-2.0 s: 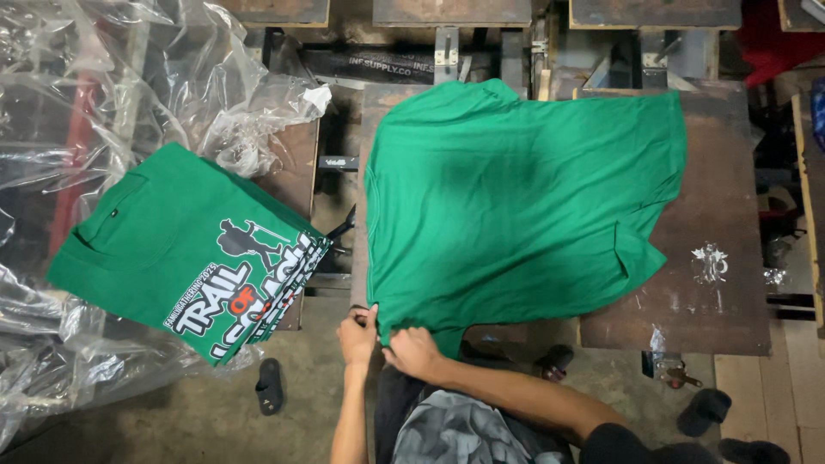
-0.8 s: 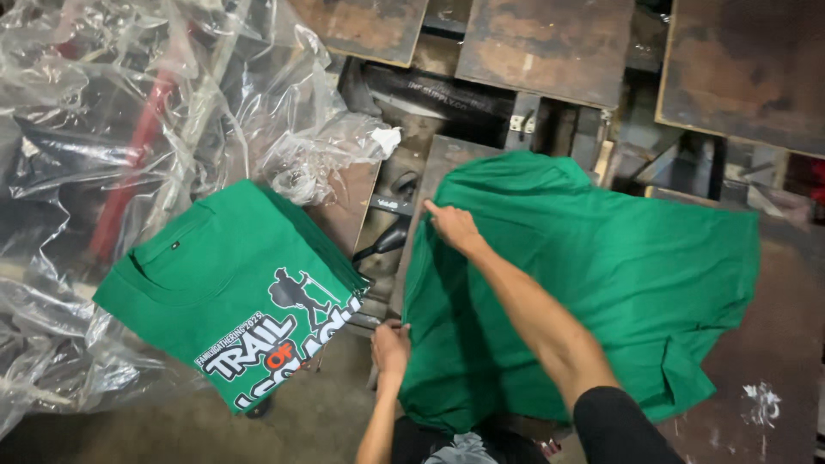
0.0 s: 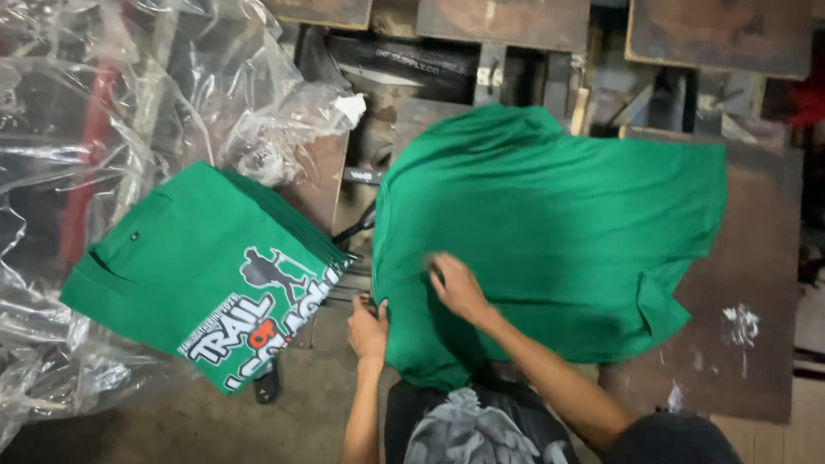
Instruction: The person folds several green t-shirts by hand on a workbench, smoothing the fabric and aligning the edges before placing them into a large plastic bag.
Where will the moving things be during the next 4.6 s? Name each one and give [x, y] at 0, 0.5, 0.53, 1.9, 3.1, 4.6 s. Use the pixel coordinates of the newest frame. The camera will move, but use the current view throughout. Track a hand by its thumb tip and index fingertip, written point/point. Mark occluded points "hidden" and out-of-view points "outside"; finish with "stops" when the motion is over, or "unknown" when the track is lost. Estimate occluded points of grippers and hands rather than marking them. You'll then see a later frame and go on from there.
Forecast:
green t-shirt with plain back: [535, 242] [533, 234] [533, 235] [529, 239] [542, 258] [546, 256]
left hand: [384, 302]/[368, 301] [415, 367]/[398, 369] [416, 365]/[399, 367] [395, 362]/[383, 366] [582, 356]/[589, 345] [590, 329]/[596, 317]
right hand: [431, 275]/[427, 263] [427, 385]/[441, 381] [427, 386]/[440, 380] [453, 389]/[453, 385] [702, 351]/[702, 359] [710, 348]/[716, 348]

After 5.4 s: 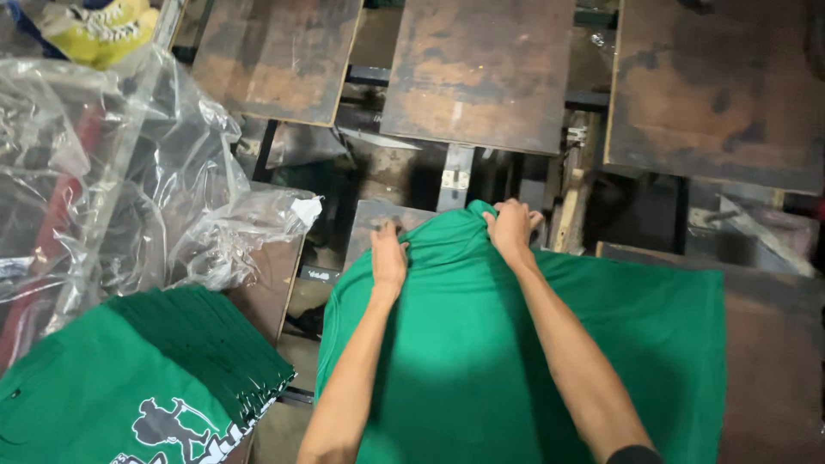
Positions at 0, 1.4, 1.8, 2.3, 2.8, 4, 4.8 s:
green t-shirt with plain back: [516, 361] [522, 374] [504, 374] [501, 375] [498, 371] [530, 373] [528, 366]
left hand: [406, 243]/[397, 225] [351, 282]/[342, 281] [348, 314]/[335, 315] [333, 330]/[328, 335] [387, 415]/[372, 380] [641, 380]/[645, 367] [622, 360]/[629, 358]
right hand: [485, 214]/[495, 211] [403, 420]/[395, 412] outside outside outside [678, 437]/[698, 432] [652, 372]/[648, 366]

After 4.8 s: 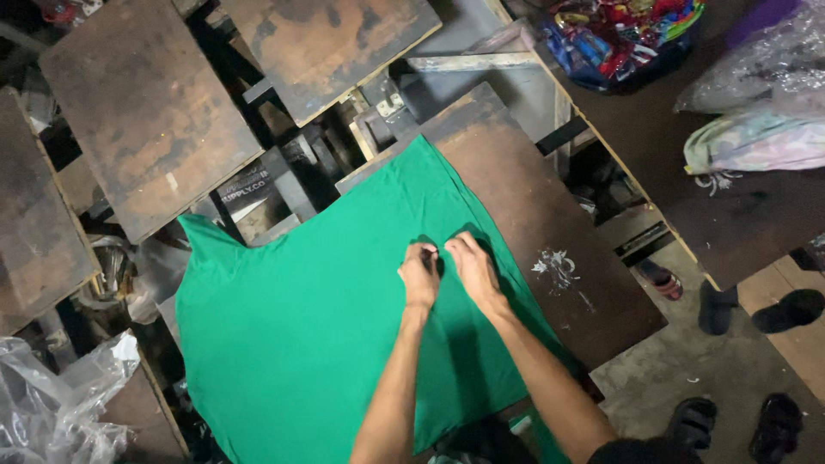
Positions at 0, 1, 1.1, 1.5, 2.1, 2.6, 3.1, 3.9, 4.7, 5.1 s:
green t-shirt with plain back: [361, 322] [354, 325] [354, 325] [360, 313] [362, 303] [362, 300] [363, 300] [375, 294] [373, 288] [336, 267]
left hand: [433, 254]/[434, 250] [448, 264]/[441, 247] [452, 240]/[459, 229] [448, 223]/[467, 216] [448, 194]/[452, 181] [458, 190]/[458, 178] [433, 184]/[434, 163] [437, 141]/[430, 133] [434, 148]/[430, 122] [455, 218]/[455, 194]
right hand: [446, 248]/[445, 245] [526, 256]/[535, 245] [507, 275]/[512, 266] [496, 287]/[503, 283] [509, 284]/[517, 285] [516, 281]/[521, 284] [518, 322]/[536, 314] [559, 365]/[569, 374] [469, 259]/[473, 241] [462, 238]/[474, 212]

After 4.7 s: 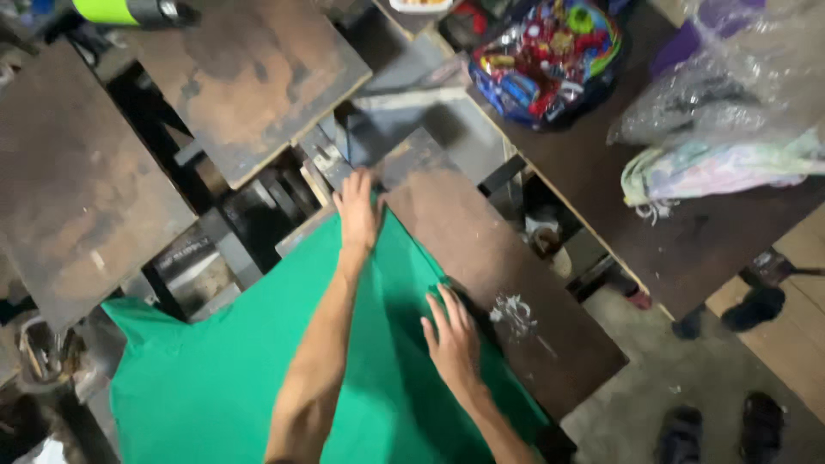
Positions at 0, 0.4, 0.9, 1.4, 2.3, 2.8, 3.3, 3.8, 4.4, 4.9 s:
green t-shirt with plain back: [316, 374] [270, 358] [270, 358] [270, 358] [270, 358] [270, 358] [270, 358] outside outside outside
left hand: [381, 199]/[373, 174] [409, 271]/[406, 246] [412, 268]/[407, 241] [391, 254]/[375, 227] [334, 238]/[323, 223] [377, 423]/[350, 393] outside outside outside outside
right hand: [424, 318]/[428, 297] [417, 293]/[426, 265] [423, 286]/[429, 265] [409, 264]/[412, 234] [370, 200]/[364, 188] [334, 327]/[322, 292] [413, 432]/[421, 389] outside outside outside

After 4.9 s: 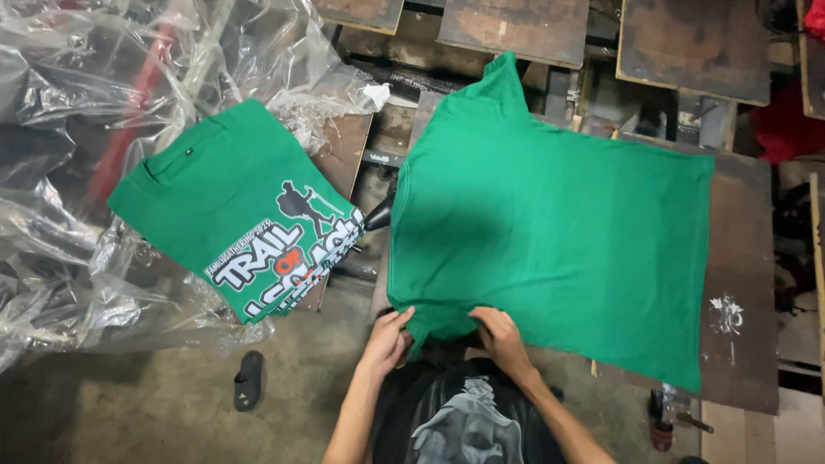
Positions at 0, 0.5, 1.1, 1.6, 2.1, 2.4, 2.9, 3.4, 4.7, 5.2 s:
green t-shirt with plain back: [544, 232] [559, 221] [563, 211] [557, 217] [560, 214] [559, 209] [573, 209] [601, 207] [636, 196] [631, 195]
left hand: [417, 308]/[418, 309] [427, 226]/[429, 230] [397, 237]/[391, 226] [400, 253]/[394, 239] [399, 258]/[393, 246] [401, 257]/[396, 243] [514, 278]/[530, 268] [554, 313]/[549, 300] [550, 253]/[543, 248] [548, 247]/[542, 244]
right hand: [478, 323]/[468, 314] [499, 250]/[491, 237] [499, 235]/[500, 221] [504, 224]/[503, 225] [476, 230]/[475, 219] [475, 229]/[484, 203] [567, 312]/[574, 280] [595, 343]/[603, 333] [676, 276]/[676, 268] [687, 270]/[688, 256]

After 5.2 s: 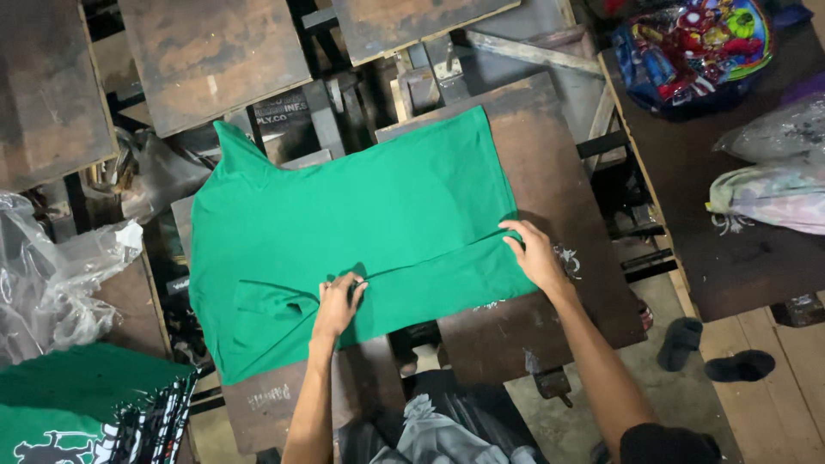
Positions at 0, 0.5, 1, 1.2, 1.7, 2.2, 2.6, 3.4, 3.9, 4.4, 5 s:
left hand: [367, 285]/[364, 282] [375, 361]/[375, 352] [363, 287]/[362, 280] [361, 287]/[355, 267] [407, 329]/[415, 316] [398, 330]/[401, 320] [259, 311]/[273, 273] [253, 290]/[245, 277] [264, 298]/[245, 272] [333, 286]/[334, 278] [306, 311]/[298, 284]
right hand: [504, 239]/[499, 224] [520, 328]/[516, 325] [499, 229]/[492, 223] [503, 234]/[506, 212] [519, 271]/[527, 261] [517, 272]/[525, 262] [340, 302]/[327, 292] [344, 296]/[334, 278] [397, 262]/[399, 257] [405, 257]/[402, 254] [415, 256]/[414, 252]

